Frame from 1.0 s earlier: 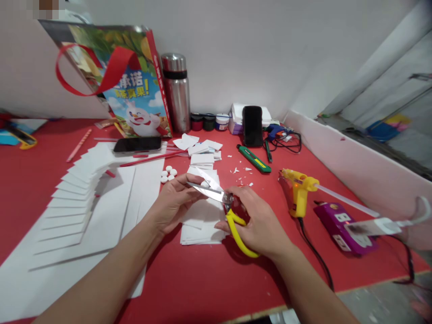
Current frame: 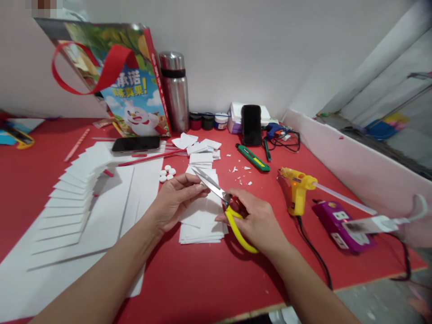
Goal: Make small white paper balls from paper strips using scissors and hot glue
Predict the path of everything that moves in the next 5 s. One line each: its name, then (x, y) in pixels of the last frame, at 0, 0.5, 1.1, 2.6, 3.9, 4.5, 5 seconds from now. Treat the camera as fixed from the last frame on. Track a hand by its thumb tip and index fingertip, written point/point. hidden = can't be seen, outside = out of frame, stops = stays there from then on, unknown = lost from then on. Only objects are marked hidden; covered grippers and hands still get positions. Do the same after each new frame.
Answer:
scissors with yellow and red handles: (227, 202) (251, 181) (253, 183) (254, 185) (256, 191) stops
small white paper ball: (203, 184) (179, 165) (166, 184) (162, 185) stops
white paper sheet: (199, 207) (199, 207) (199, 207) (199, 207) (199, 196) (202, 197) (195, 196)
left hand: (205, 187)/(202, 182) (181, 169)/(178, 161) (166, 184)/(171, 186) (161, 183)/(161, 186) (199, 230)/(192, 212) (198, 204)/(196, 205) (187, 179)/(188, 185)
right hand: (220, 211)/(227, 197) (247, 189)/(254, 175) (253, 190)/(259, 178) (252, 190)/(260, 184) (218, 185)/(214, 189) (218, 188)/(214, 189) (192, 209)/(198, 188)

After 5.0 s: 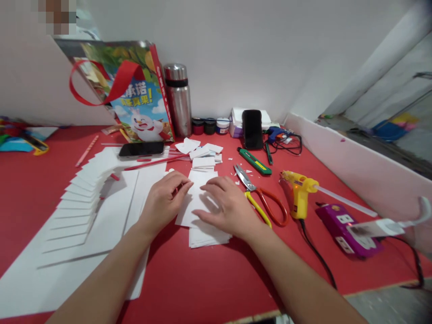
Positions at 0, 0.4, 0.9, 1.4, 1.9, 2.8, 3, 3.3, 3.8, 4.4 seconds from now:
white paper sheet: (197, 198) (200, 192) (252, 162) (235, 165) (214, 166) (213, 204) (218, 190) (228, 177) (221, 187) (213, 197)
left hand: (189, 182)/(191, 188) (184, 179)/(185, 182) (188, 182)/(188, 186) (224, 257)/(238, 221) (206, 191)/(191, 177) (206, 191)/(207, 189) (195, 180)/(194, 177) (190, 177)/(190, 179) (193, 178)/(191, 184) (201, 186)/(196, 178)
right hand: (194, 211)/(200, 191) (188, 219)/(191, 216) (269, 161)/(269, 163) (247, 168)/(242, 160) (235, 176)/(236, 164) (213, 191)/(217, 190) (221, 178)/(226, 181) (234, 167)/(238, 174) (231, 170)/(233, 173) (229, 171)/(228, 180)

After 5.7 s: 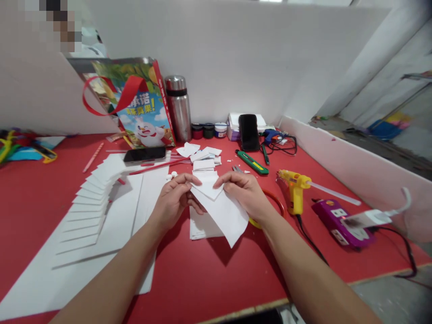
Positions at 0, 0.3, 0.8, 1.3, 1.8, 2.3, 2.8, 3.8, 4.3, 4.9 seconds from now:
white paper sheet: (220, 207) (217, 203) (214, 204) (214, 208) (214, 207) (212, 210) (215, 203) (221, 200) (224, 197) (220, 209)
left hand: (194, 184)/(199, 182) (193, 183)/(199, 179) (191, 183)/(196, 180) (199, 184)/(199, 173) (199, 184)/(201, 174) (197, 182)/(199, 174) (198, 182)/(200, 177) (200, 191)/(203, 186) (201, 189)/(202, 185) (206, 197)/(207, 194)
right hand: (223, 187)/(216, 188) (222, 188)/(213, 190) (220, 193)/(207, 195) (216, 198)/(202, 197) (219, 192)/(208, 195) (216, 197)/(202, 198) (225, 185)/(217, 186) (226, 191)/(219, 188) (238, 182)/(234, 185) (214, 202)/(209, 198)

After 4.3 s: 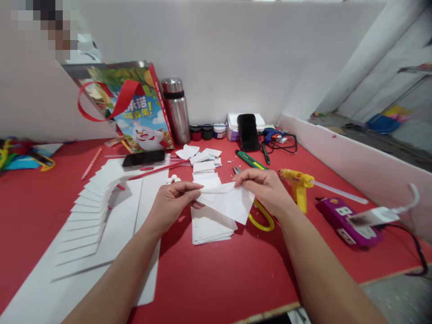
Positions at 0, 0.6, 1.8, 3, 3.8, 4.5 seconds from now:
white paper sheet: (226, 200) (223, 212) (215, 197) (226, 207) (224, 207) (233, 219)
left hand: (202, 192)/(202, 188) (207, 200)/(208, 197) (200, 191)/(199, 186) (206, 202)/(212, 204) (207, 195)/(210, 206) (207, 210)/(204, 217)
right hand: (240, 184)/(235, 187) (215, 205)/(210, 202) (232, 198)/(221, 199) (211, 199)/(213, 211) (216, 201)/(213, 208) (216, 206)/(219, 214)

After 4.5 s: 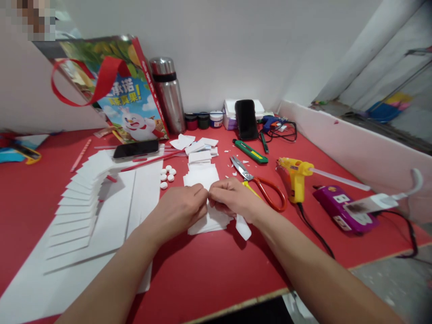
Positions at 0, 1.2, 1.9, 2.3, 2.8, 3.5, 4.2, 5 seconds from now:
white paper sheet: (229, 209) (233, 212) (209, 197) (222, 203) (222, 205) (211, 193) (211, 193) (227, 203)
left hand: (203, 200)/(200, 207) (208, 195)/(204, 203) (203, 192)/(203, 206) (207, 188)/(202, 202) (203, 193)/(203, 199) (203, 195)/(217, 189) (198, 195)/(209, 184) (203, 184)/(212, 185)
right hand: (212, 196)/(215, 204) (212, 196)/(215, 203) (210, 195)/(212, 204) (211, 188)/(219, 202) (210, 188)/(216, 202) (211, 189)/(212, 198) (212, 189)/(215, 200) (205, 185)/(211, 184)

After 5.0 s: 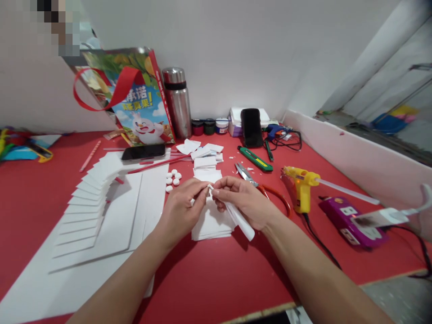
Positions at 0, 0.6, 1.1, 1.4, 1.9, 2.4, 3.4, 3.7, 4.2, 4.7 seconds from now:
white paper sheet: (233, 211) (234, 210) (225, 212) (225, 213) (228, 212) (221, 202) (225, 200) (223, 200) (223, 196) (228, 201)

